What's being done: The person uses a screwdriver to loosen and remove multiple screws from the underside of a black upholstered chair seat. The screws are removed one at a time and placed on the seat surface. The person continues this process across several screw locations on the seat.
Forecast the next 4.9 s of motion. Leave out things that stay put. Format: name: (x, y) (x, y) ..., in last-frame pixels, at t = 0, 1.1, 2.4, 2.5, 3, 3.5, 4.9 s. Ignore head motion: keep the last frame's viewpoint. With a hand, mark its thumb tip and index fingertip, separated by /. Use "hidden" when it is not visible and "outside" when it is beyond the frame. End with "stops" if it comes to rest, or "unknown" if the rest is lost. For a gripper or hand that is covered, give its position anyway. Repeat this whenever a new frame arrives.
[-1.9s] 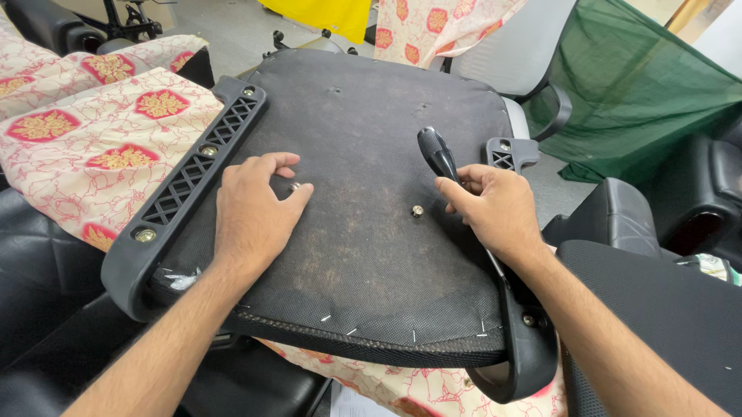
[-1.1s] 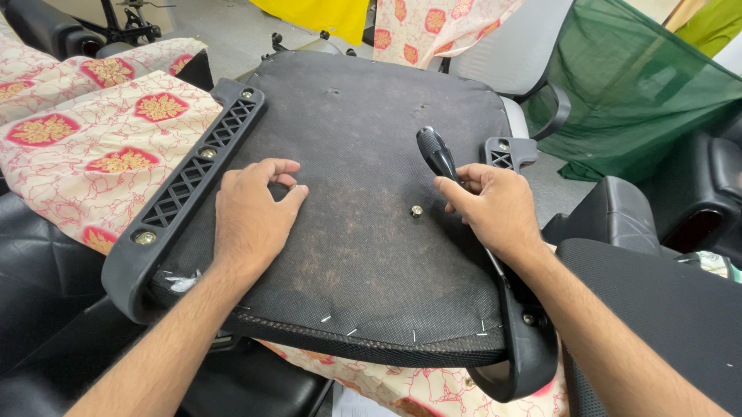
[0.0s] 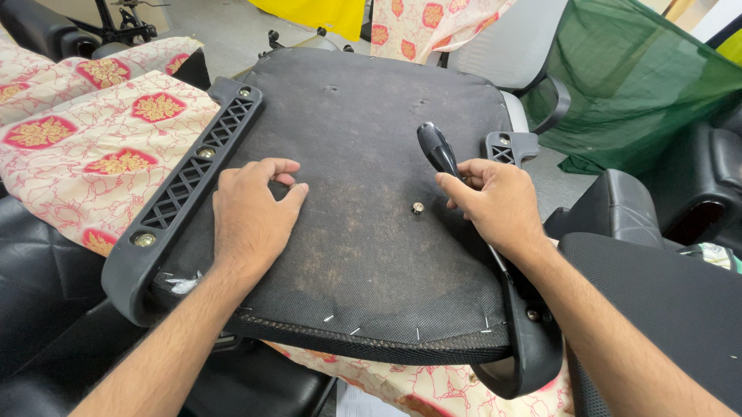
left hand: (300, 191)/(292, 171) (299, 193)/(295, 173) (427, 210)/(420, 197) (425, 210)/(424, 195) (428, 212)/(422, 191) (423, 212)/(424, 195) (422, 215)/(417, 202)

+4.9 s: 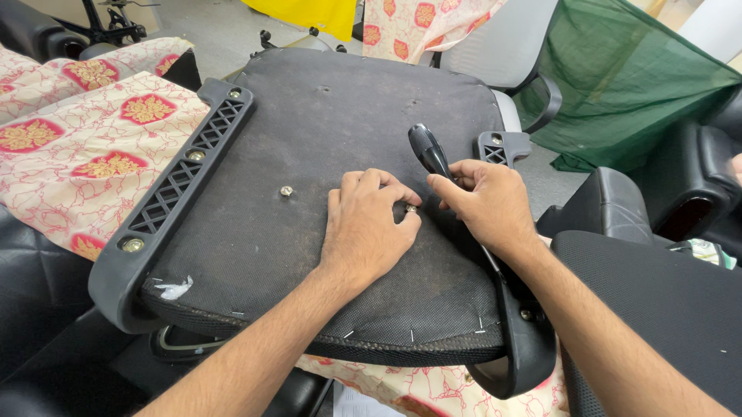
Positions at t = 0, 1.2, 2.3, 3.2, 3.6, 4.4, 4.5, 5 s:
black-handled screwdriver: (441, 169) (440, 170) (440, 170) (498, 148) (496, 134) (455, 118) (455, 119) (438, 111)
left hand: (415, 216)/(410, 204) (412, 219)/(412, 209) (418, 218)/(405, 200) (415, 219)/(409, 201) (417, 217)/(411, 207) (422, 207)/(409, 198) (421, 203)/(411, 199) (403, 194)/(413, 188)
right hand: (433, 181)/(441, 182) (434, 181)/(440, 183) (433, 181)/(441, 182) (517, 127)/(497, 138) (516, 109)/(504, 116) (424, 125)/(438, 115) (417, 130)/(428, 130) (433, 130)/(427, 124)

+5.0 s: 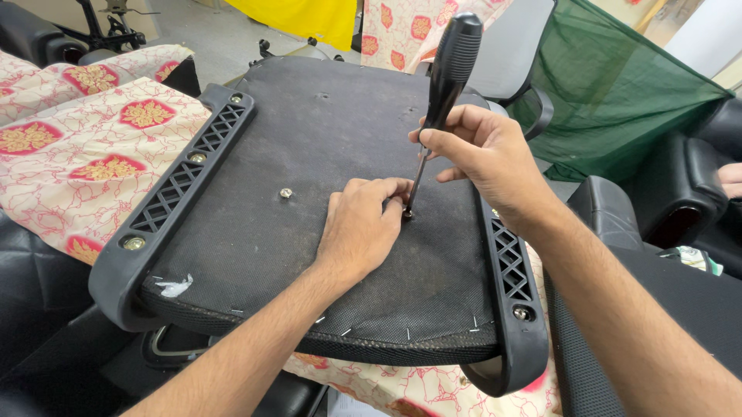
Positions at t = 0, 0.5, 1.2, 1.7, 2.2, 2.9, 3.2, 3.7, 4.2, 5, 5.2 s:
black-handled screwdriver: (435, 120) (436, 122) (452, 120) (462, 129) (473, 167) (466, 169) stops
left hand: (400, 201)/(409, 195) (410, 215)/(407, 204) (413, 219)/(407, 195) (416, 220)/(398, 203) (407, 220)/(409, 217) (413, 222)/(405, 212) (407, 222)/(407, 218) (408, 222)/(408, 219) (408, 220)/(406, 219) (407, 220)/(399, 211) (407, 220)/(396, 216)
right hand: (430, 139)/(424, 132) (430, 138)/(417, 116) (438, 135)/(423, 120) (428, 141)/(444, 140) (458, 149)/(455, 174) (449, 158)/(449, 183) stops

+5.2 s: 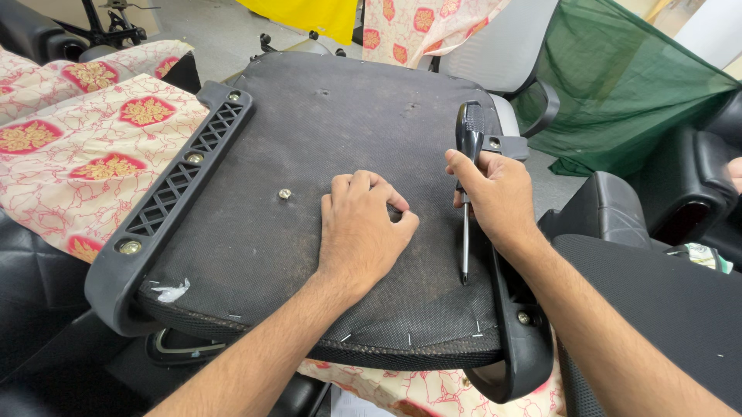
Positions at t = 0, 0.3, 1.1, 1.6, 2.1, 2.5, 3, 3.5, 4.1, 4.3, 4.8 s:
black-handled screwdriver: (470, 163) (469, 164) (469, 163) (470, 163) (490, 136) (463, 126) (438, 119) stops
left hand: (409, 216)/(398, 212) (407, 215)/(399, 216) (408, 212)/(402, 212) (411, 209)/(397, 208) (396, 208)/(401, 207) (411, 216)/(399, 208) stops
right hand: (451, 155)/(452, 180) (451, 156)/(452, 180) (451, 155)/(451, 179) (452, 155)/(452, 178) (491, 106)/(488, 124) (455, 107)/(454, 114) (435, 135)/(428, 119) (437, 144)/(423, 117) (421, 140)/(426, 119) (435, 141)/(422, 109) (428, 142)/(432, 127)

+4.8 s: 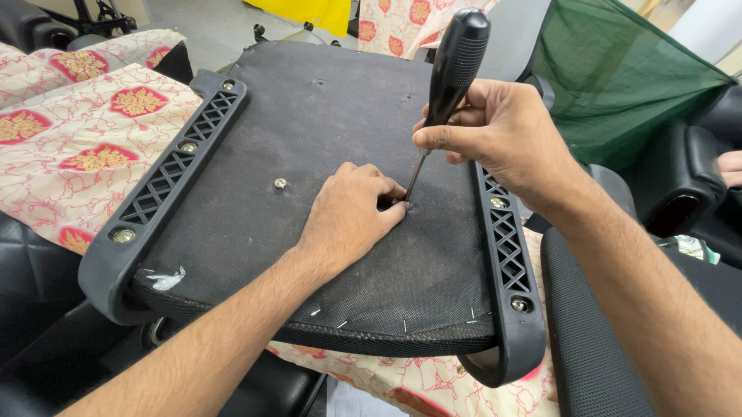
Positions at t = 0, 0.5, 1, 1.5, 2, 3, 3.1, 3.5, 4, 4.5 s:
black-handled screwdriver: (436, 116) (435, 83) (310, 87) (282, 91) (277, 96) (423, 177) stops
silver screw: (279, 183) (275, 185) (270, 188) (266, 184) (261, 186) (266, 191) stops
left hand: (404, 208)/(395, 200) (328, 198)/(318, 165) (277, 194)/(264, 187) (279, 188)/(267, 187) (275, 189)/(273, 182) (273, 196)/(281, 179) (277, 195)/(278, 171) (277, 193)/(283, 175) (275, 191)/(278, 176) (274, 192)/(284, 179)
right hand: (423, 136)/(427, 121) (423, 98)/(422, 80) (293, 99)/(297, 82) (251, 110)/(279, 95) (254, 102)/(261, 95) (407, 183)/(416, 172) (410, 188)/(416, 173) stops

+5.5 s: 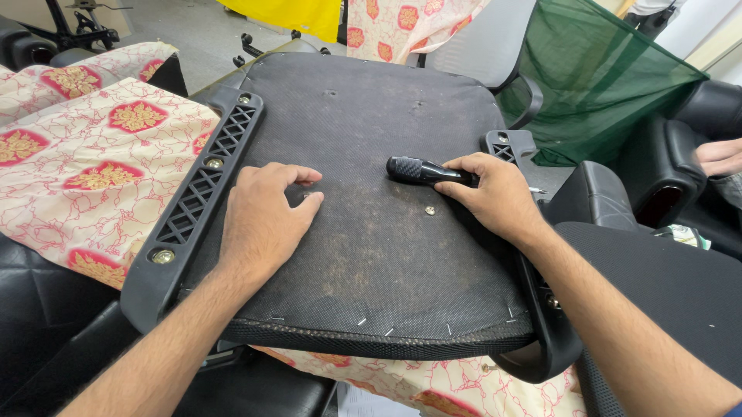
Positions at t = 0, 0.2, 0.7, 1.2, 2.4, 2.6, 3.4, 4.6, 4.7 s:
black-handled screwdriver: (453, 176) (453, 176) (453, 176) (453, 176) (455, 177) (455, 149) (328, 100) (307, 100) (307, 101)
left hand: (315, 198)/(315, 183) (312, 197)/(317, 184) (312, 198)/(319, 184) (313, 198)/(315, 182) (314, 199)/(307, 186) (312, 200)/(304, 192) (309, 197)/(298, 191) stops
right hand: (441, 188)/(445, 170) (441, 188)/(445, 170) (440, 188)/(446, 170) (441, 188)/(446, 170) (442, 188)/(447, 170) (435, 154)/(439, 147) (308, 100)/(317, 90) (293, 129)/(294, 110) (288, 130)/(297, 113)

